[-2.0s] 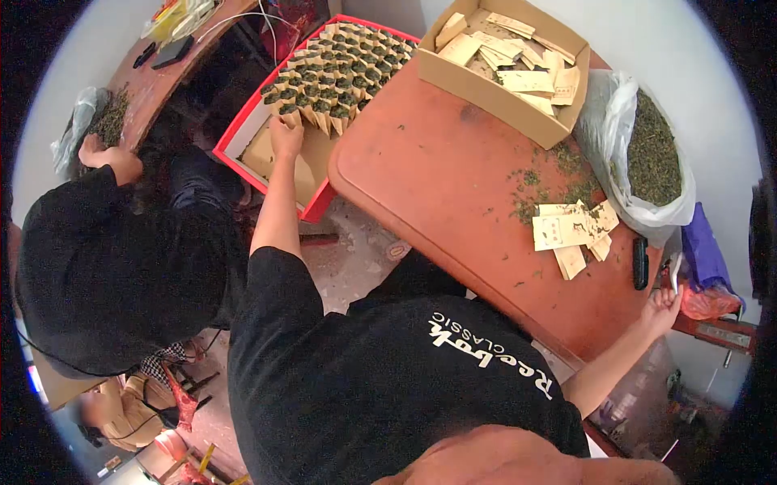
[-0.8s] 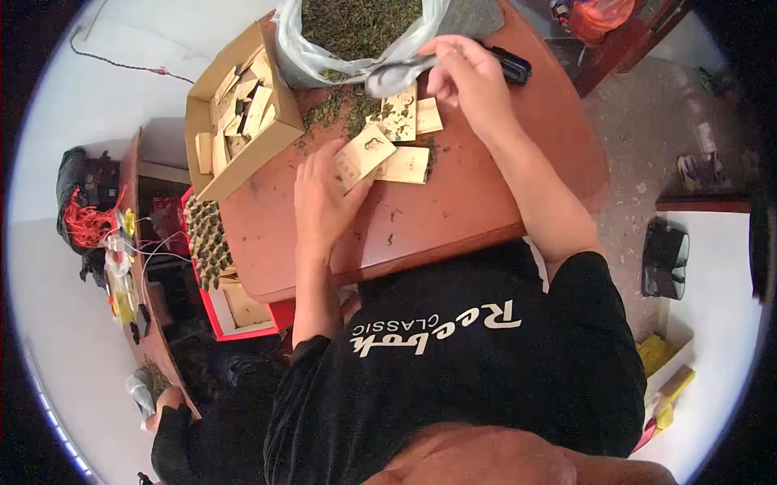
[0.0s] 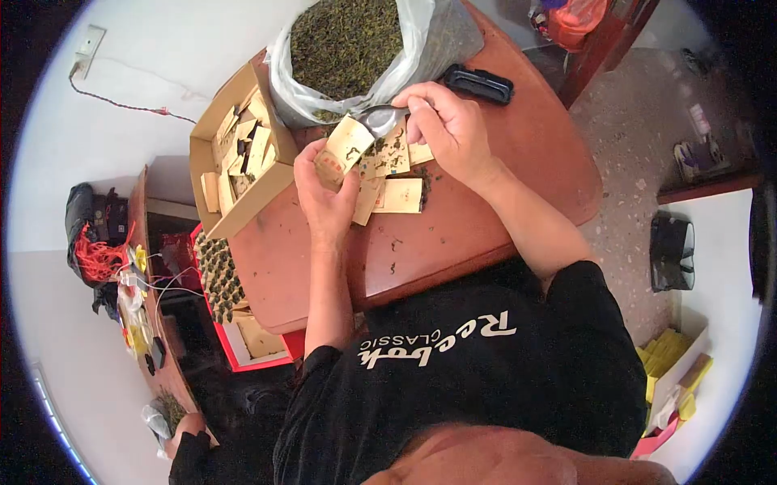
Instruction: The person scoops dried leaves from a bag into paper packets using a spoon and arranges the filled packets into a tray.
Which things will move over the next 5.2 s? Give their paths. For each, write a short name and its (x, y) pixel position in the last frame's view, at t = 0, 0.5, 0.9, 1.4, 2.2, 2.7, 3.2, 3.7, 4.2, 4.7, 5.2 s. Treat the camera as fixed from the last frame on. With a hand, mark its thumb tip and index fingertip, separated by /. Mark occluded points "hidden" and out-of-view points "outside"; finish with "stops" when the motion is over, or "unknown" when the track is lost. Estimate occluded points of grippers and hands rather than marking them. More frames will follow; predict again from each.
metal spoon: (386, 116) (383, 116) (362, 128) (360, 124) (362, 42) (356, 66) (345, 75) (301, 126) (360, 83) (351, 65) (292, 129)
tan paper packet: (344, 150) (365, 133) (352, 143) (355, 142) (337, 135) (328, 131) stops
left hand: (351, 170)/(323, 145) (362, 155)/(346, 124) (359, 156)/(336, 132) (356, 156)/(332, 134) (338, 155)/(314, 138) stops
right hand: (413, 101)/(399, 104) (407, 118)/(393, 120) (400, 122)/(384, 123) (400, 104)/(384, 108) (360, 24)/(365, 23) (360, 44)/(355, 51) (355, 41)/(347, 54) (310, 112)/(306, 107) (353, 57)/(356, 67) (361, 32)/(355, 42) (304, 118)/(298, 113)

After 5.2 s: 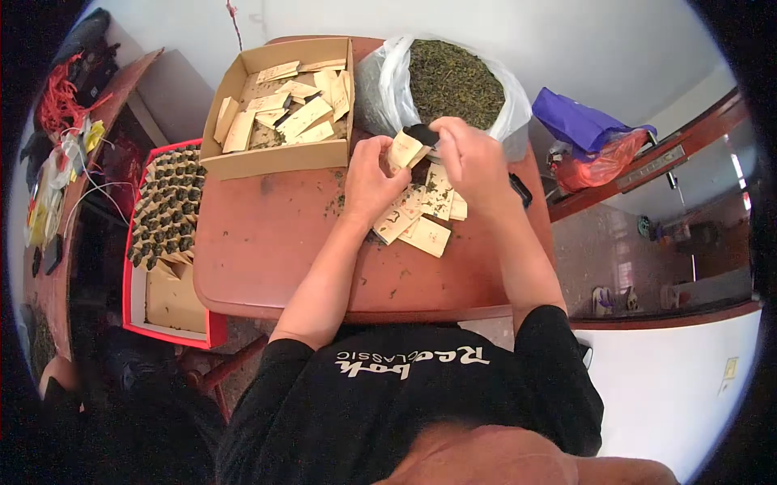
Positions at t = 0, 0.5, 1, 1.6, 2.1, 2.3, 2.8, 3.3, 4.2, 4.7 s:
metal spoon: (424, 133) (492, 148) (499, 158) (491, 159) (492, 163) (488, 160) (494, 165) (509, 171) (483, 178) (466, 173)
tan paper packet: (406, 152) (385, 150) (139, 281) (137, 274) hidden hidden hidden hidden hidden hidden
tan paper packet: (438, 192) (438, 192) (438, 192) (438, 192) (438, 192) (438, 192) (438, 192) (441, 185) (435, 173) (424, 175)
left hand: (404, 169)/(390, 144) (384, 170)/(366, 142) (153, 285)/(142, 283) (144, 271)/(139, 274) (153, 278)/(142, 269) (137, 283)/(126, 284) (438, 205)/(436, 181) (445, 205)/(439, 167) (433, 187)/(442, 157) (422, 190)/(425, 161)
right hand: (444, 135)/(439, 127) (525, 155)/(514, 147) (534, 171)/(521, 160) (522, 169)/(511, 161) (514, 169)/(506, 159) (522, 171)/(511, 163) (525, 176)/(512, 168) (530, 179)/(519, 170) (507, 190)/(495, 184) (501, 185)/(485, 178)

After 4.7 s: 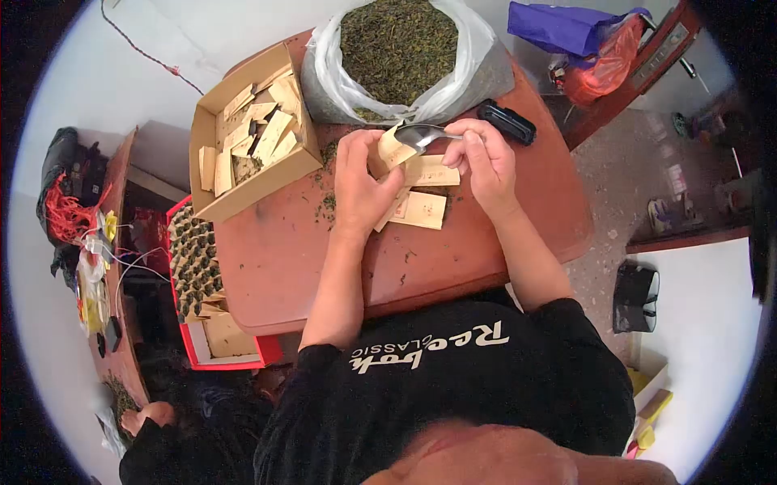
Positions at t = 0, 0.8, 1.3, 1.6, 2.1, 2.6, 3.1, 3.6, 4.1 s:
metal spoon: (424, 135) (422, 133) (403, 133) (405, 129) (386, 33) (411, 47) (412, 67) (413, 73) (376, 114)
tan paper packet: (393, 149) (402, 148) (397, 147) (394, 143) (377, 140) (376, 137) (368, 136) (373, 135) (376, 136)
left hand: (393, 167)/(381, 137) (397, 170)/(382, 135) (397, 166)/(380, 135) (393, 166)/(375, 135) (380, 160)/(357, 134) (378, 157)/(356, 131) (371, 154)/(347, 131) (375, 154)/(351, 131) (376, 158)/(353, 135)
right hand: (469, 134)/(450, 132) (452, 110)/(438, 118) (444, 117)/(430, 120) (439, 111)/(427, 115) (399, 17)/(392, 17) (415, 34)/(413, 35) (419, 50)/(410, 56) (426, 50)/(413, 62) (384, 97)/(383, 93)

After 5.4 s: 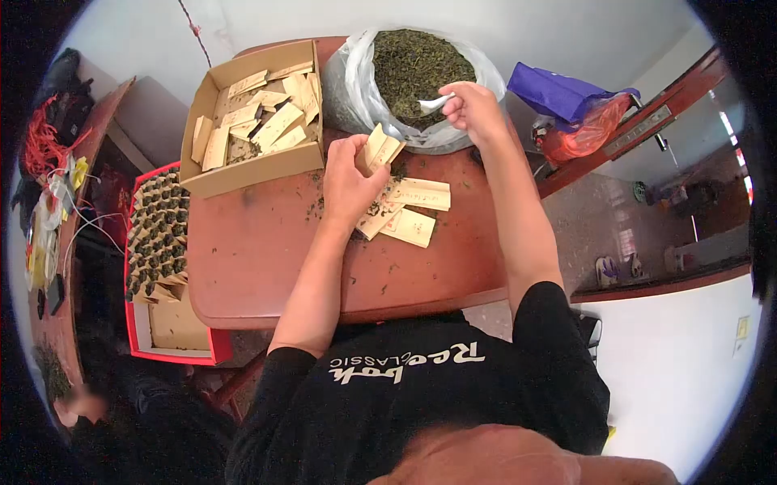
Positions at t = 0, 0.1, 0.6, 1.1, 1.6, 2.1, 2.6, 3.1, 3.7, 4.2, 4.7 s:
metal spoon: (430, 107) (429, 108) (399, 128) (416, 114) (432, 106) (401, 119) (469, 128) (486, 147) (470, 153) stops
tan paper packet: (380, 149) (380, 150) (382, 150) (379, 149) (380, 148) (378, 148) (357, 148) (159, 302) (169, 288) (169, 289) hidden
left hand: (383, 166)/(366, 141) (383, 167)/(366, 141) (384, 167)/(366, 142) (381, 167)/(364, 142) (382, 166)/(365, 140) (382, 165)/(364, 139) (364, 165)/(340, 139) (174, 308)/(157, 306) (181, 287)/(170, 291) (179, 289)/(164, 294) (167, 287)/(149, 286)
right hand: (456, 88)/(442, 92) (453, 89)/(439, 93) (419, 119)/(415, 114) (429, 95)/(422, 101) (460, 87)/(445, 91) (425, 118)/(418, 110) (503, 134)/(494, 122) (522, 157)/(510, 144) (505, 155)/(495, 146) (502, 156)/(492, 147) (502, 155)/(490, 150)

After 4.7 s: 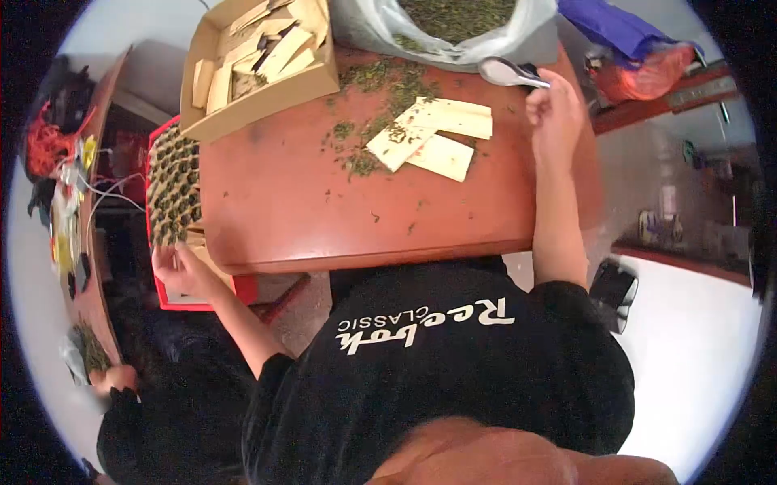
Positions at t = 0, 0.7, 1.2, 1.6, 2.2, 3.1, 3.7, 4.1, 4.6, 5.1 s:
metal spoon: (510, 74) (532, 79) (517, 82) (508, 95) (508, 100) (467, 56) (441, 24) (462, 26) (454, 50) (453, 54)
tan paper packet: (459, 118) (463, 107) (445, 87) (455, 98) (451, 99) (433, 78) (404, 64) (413, 66) (431, 76) (430, 82)
left hand: (179, 243)/(162, 245) (456, 125)/(465, 82) (444, 108)/(447, 62) (454, 116)/(453, 75) (444, 114)/(451, 78) (430, 97)/(419, 63) (410, 83)/(390, 53) (414, 83)/(393, 52) (425, 95)/(413, 62) (443, 106)/(423, 63)
right hand: (556, 80)/(540, 72) (570, 91)/(553, 80) (561, 103)/(542, 90) (549, 93)/(530, 92) (551, 98)/(532, 103) (505, 54)/(491, 51) (455, 4)/(447, 3) (518, 10)/(495, 11) (494, 33)/(468, 35) (498, 38)/(472, 40)

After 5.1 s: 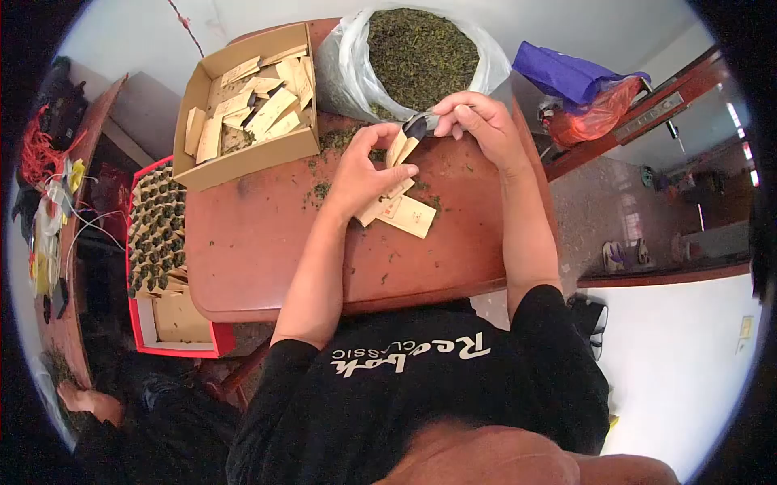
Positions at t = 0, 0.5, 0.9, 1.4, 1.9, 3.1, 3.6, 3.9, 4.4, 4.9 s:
metal spoon: (421, 124) (420, 126) (423, 135) (420, 131) (424, 65) (407, 98) (445, 94) (440, 91) (430, 84) (391, 106)
tan paper packet: (401, 147) (399, 148) (404, 154) (398, 152) (384, 138) (379, 127) stops
left hand: (412, 169)/(395, 131) (409, 169)/(394, 135) (411, 176)/(399, 141) (401, 170)/(393, 139) (387, 152)/(373, 129) (383, 146)/(362, 123) stops
right hand: (458, 108)/(437, 111) (471, 118)/(451, 119) (460, 128)/(444, 131) (463, 122)/(445, 126) (452, 50)/(438, 50) (433, 66)/(420, 76) (456, 66)/(462, 68) (430, 79)/(422, 87) (457, 63)/(445, 69) (405, 92)/(404, 91)

